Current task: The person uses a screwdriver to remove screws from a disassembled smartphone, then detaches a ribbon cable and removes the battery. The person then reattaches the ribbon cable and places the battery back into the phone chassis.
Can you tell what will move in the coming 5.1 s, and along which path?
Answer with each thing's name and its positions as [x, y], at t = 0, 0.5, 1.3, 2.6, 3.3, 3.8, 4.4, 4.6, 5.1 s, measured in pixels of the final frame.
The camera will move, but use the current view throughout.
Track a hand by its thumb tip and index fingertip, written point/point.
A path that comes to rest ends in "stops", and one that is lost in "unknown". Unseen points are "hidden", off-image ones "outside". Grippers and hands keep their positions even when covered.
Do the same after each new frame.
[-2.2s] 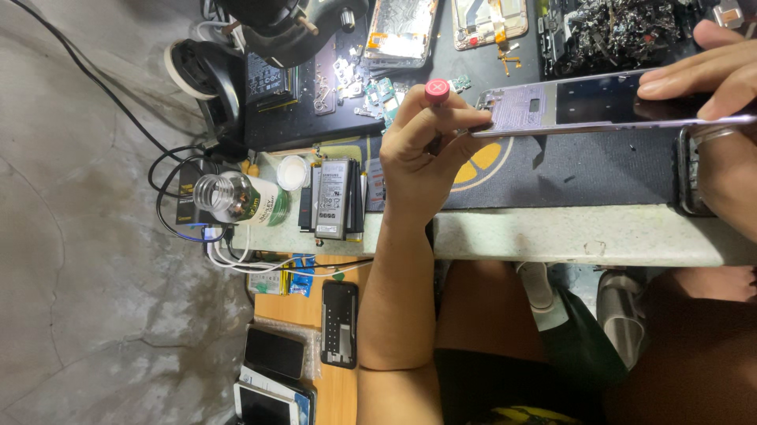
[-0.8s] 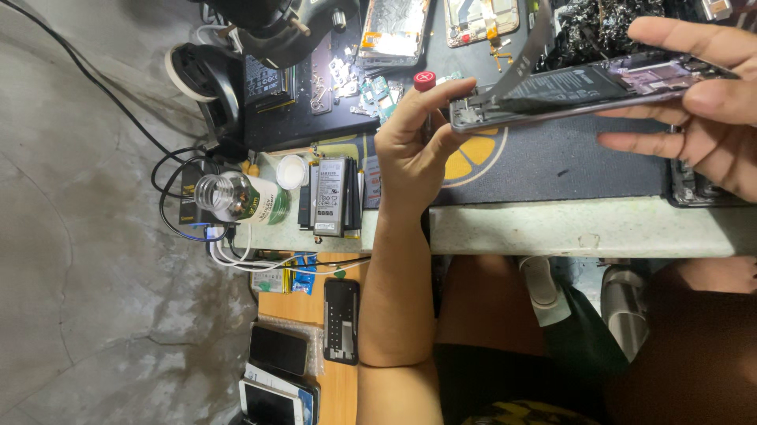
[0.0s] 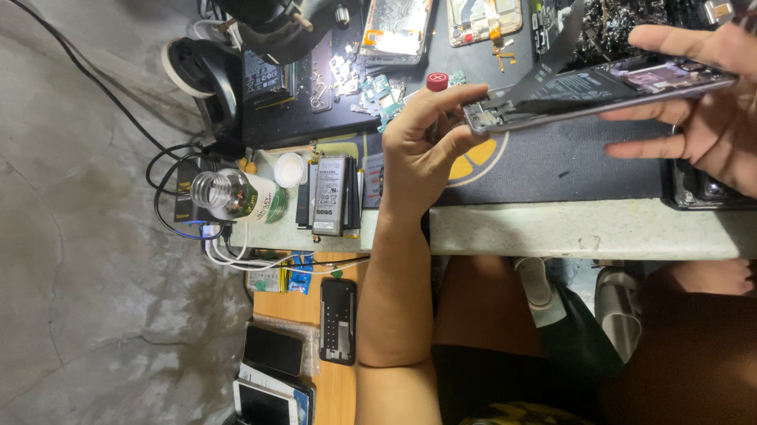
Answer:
opened purple smartphone chassis with ribbon cable: [597, 93] [554, 161] [527, 167] stops
red-capped precision screwdriver: [439, 104] [384, 105] [374, 101] [260, 168] [392, 183] [405, 192] [407, 181] [422, 159] [433, 159]
black Huawei battery: [574, 92] [524, 172] [513, 170] [497, 173] stops
black motherboard cover plate with film: hidden [418, 182] [418, 182] [418, 182] [460, 222] hidden hidden hidden hidden
left hand: [487, 132]/[477, 95] [369, 124]/[412, 87] [392, 108]/[362, 94] [252, 181]/[230, 136] [403, 185]/[395, 181] [415, 194]/[400, 180] [416, 191]/[410, 168] [410, 177]/[420, 145] [421, 171]/[430, 148]
right hand: [710, 43]/[641, 40] [616, 160]/[601, 82] [564, 199]/[543, 158] [426, 223]/[408, 206] [513, 236]/[472, 209] [680, 200]/[661, 152] [661, 214]/[640, 168] [639, 216]/[617, 172] [605, 227]/[582, 184]

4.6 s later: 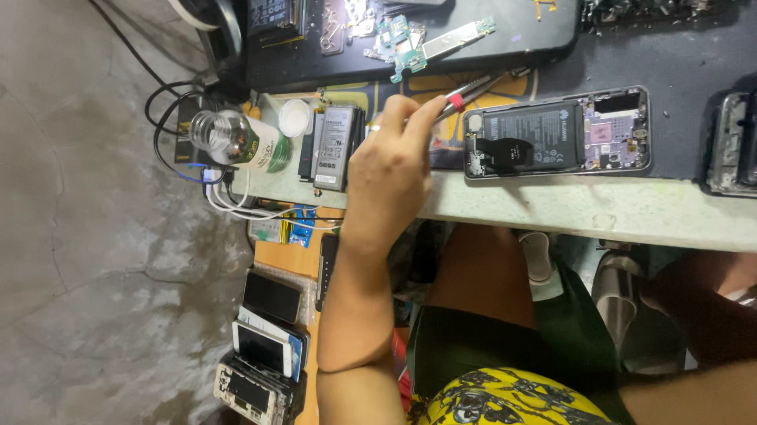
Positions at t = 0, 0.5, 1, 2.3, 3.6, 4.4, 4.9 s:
opened purple smartphone chassis with ribbon cable: [556, 135] [556, 135] [556, 135] [556, 135] [531, 144] [536, 143] [541, 140]
red-capped precision screwdriver: [440, 114] [454, 115] stops
silver metal craft knife: [465, 91] [465, 91] [439, 103] [365, 239] [439, 183] [480, 245] [450, 205]
left hand: [425, 134]/[440, 98] [438, 129]/[450, 103] [406, 113]/[414, 83] [433, 212]/[414, 206] [474, 185]/[454, 168] [501, 220]/[496, 213] [489, 206]/[477, 192]
right hand: [675, 197]/[659, 146] [633, 206]/[616, 156] [573, 217]/[549, 179] [516, 197]/[478, 152] [546, 189]/[535, 103] [551, 192]/[541, 102] [554, 192]/[543, 104]

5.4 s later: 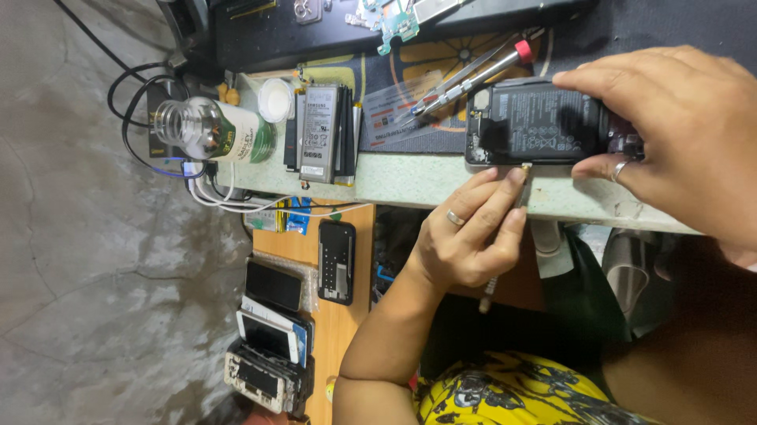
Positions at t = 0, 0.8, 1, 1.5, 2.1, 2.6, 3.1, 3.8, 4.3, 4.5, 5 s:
black Huawei battery: [545, 122] [560, 76] [555, 57] [531, 234] [501, 180] [578, 111] [575, 106] [550, 118] [560, 137] [558, 159] hidden
silver metal craft knife: [506, 236] [501, 234] [500, 232] [452, 223] [420, 230] [318, 152] [305, 148] [249, 161] [475, 178] [407, 171] [283, 159]
small stack of batteries with silver Samsung battery on top: [318, 132] [318, 132] [318, 132] [318, 132] [318, 132] [325, 130] [327, 127] [305, 136] [502, 148] [501, 169] [308, 142]
left hand: [519, 210]/[512, 212] [522, 201]/[513, 203] [524, 202]/[509, 203] [468, 245]/[504, 227] [491, 219]/[494, 214] [338, 152]/[307, 139] [335, 152]/[311, 134] [316, 163]/[300, 132] [514, 194]/[458, 146] [529, 227]/[457, 169] [338, 160]/[283, 141]
right hand: [578, 174]/[568, 76] [605, 77]/[599, 11] [614, 61]/outside [607, 252]/[559, 224] [550, 168]/[550, 171] [599, 100]/[571, 90] [569, 133]/[562, 96] [573, 133]/[543, 102] [556, 157]/[518, 120] [550, 187]/[526, 152] [625, 111]/[597, 68]

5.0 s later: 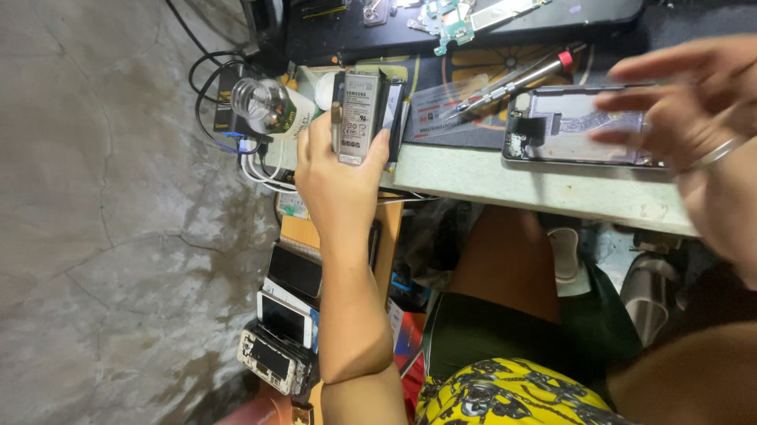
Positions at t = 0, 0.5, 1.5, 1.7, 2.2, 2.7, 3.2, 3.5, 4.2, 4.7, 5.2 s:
opened purple smartphone chassis with ribbon cable: [591, 126] [591, 126] [583, 129] [582, 137] [598, 136] [613, 145] [610, 141] [616, 144] [613, 138] [612, 136] [607, 133]
silver metal craft knife: [336, 128] [389, 142] [508, 175] [434, 200] [430, 137] [466, 137] [472, 138] [473, 138] [475, 137] [497, 170] [529, 200]
left hand: [384, 135]/[339, 112] [392, 128]/[344, 109] [502, 154]/[505, 130] [461, 160]/[471, 136] [398, 141]/[485, 129] [512, 130]/[505, 119] [517, 131]/[511, 118] [516, 128]/[505, 116] [522, 131]/[505, 128] [542, 147]/[527, 136] [546, 172]/[538, 174]
right hand: [653, 98]/[630, 64] [638, 126]/[660, 53] [575, 173]/[589, 122] [579, 182]/[596, 131] [580, 194]/[609, 136] [584, 189]/[640, 132] [612, 169]/[609, 112] [623, 116]/[618, 102] [619, 93]/[618, 82] [619, 98]/[612, 74] [614, 112]/[611, 77]

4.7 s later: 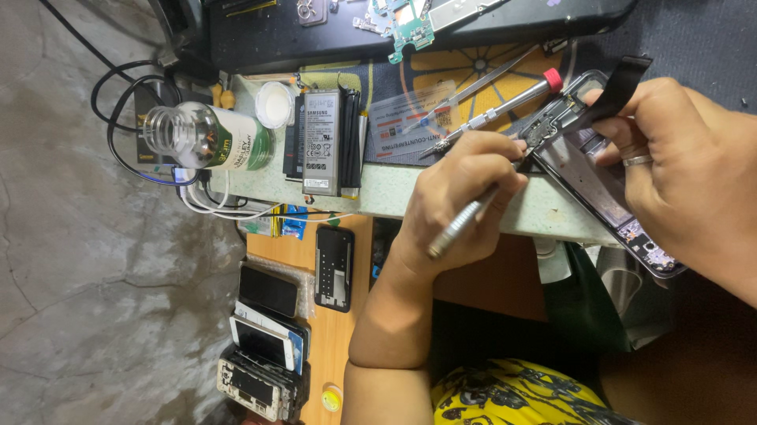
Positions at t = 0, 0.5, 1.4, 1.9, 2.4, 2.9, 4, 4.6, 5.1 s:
opened purple smartphone chassis with ribbon cable: [607, 175] [599, 171] [601, 179] [602, 178] [597, 178] [589, 171] [586, 175] stops
silver metal craft knife: [475, 207] [513, 235] [467, 209] [518, 243] [537, 240] [537, 237] [532, 236] stops
small black phone bracket: hidden hidden hidden hidden hidden [528, 127] [528, 127] [528, 127] [509, 140]
left hand: [523, 176]/[507, 169] [529, 201]/[521, 207] [520, 187]/[499, 181] [533, 203]/[529, 193] [545, 196]/[540, 211] [548, 197]/[540, 211] [542, 201]/[538, 206] [541, 199]/[532, 211] [537, 196]/[529, 213]
right hand: [606, 117]/[599, 92] [600, 131]/[598, 97] [611, 132]/[605, 103] [606, 132]/[604, 104] [600, 131]/[603, 102] [614, 185]/[595, 155] [561, 163]/[564, 123] stops

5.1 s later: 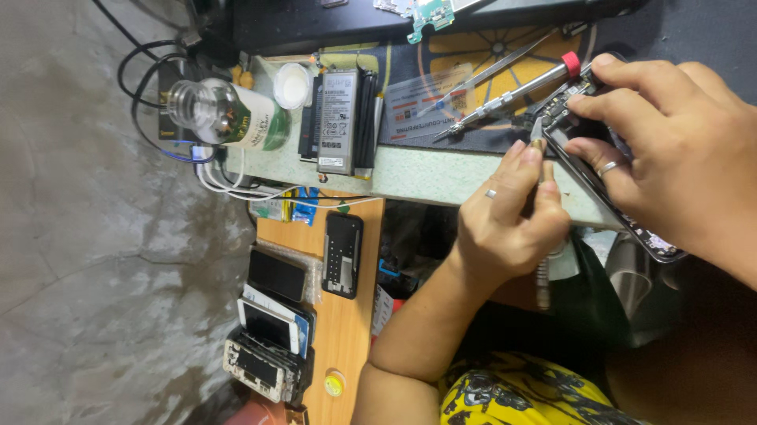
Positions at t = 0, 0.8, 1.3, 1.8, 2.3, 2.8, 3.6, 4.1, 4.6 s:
opened purple smartphone chassis with ribbon cable: [603, 163] [612, 154] [619, 153] [622, 154] [620, 161] [630, 153] [630, 167] [632, 179] [632, 179]
silver metal craft knife: [542, 218] [487, 182] [504, 173] [490, 176] [449, 176] [440, 176] [438, 188] [442, 191] [456, 195]
small black phone bracket: [529, 120] [521, 131] [529, 128] [505, 108] [479, 85] [450, 61] stops
left hand: [554, 177]/[546, 193] [498, 135]/[508, 111] [503, 140]/[518, 113] [498, 128]/[496, 116] [449, 111]/[443, 85] [430, 105]/[430, 69] [458, 111]/[459, 79] [469, 111]/[468, 83] [472, 113]/[478, 89]
right hand: [583, 142]/[586, 101] [582, 151]/[595, 113] [586, 150]/[603, 107] [592, 143]/[616, 114] [597, 144]/[617, 120] [649, 203]/[619, 139] [658, 192]/[652, 181] [646, 173]/[632, 159] [639, 169]/[599, 150]

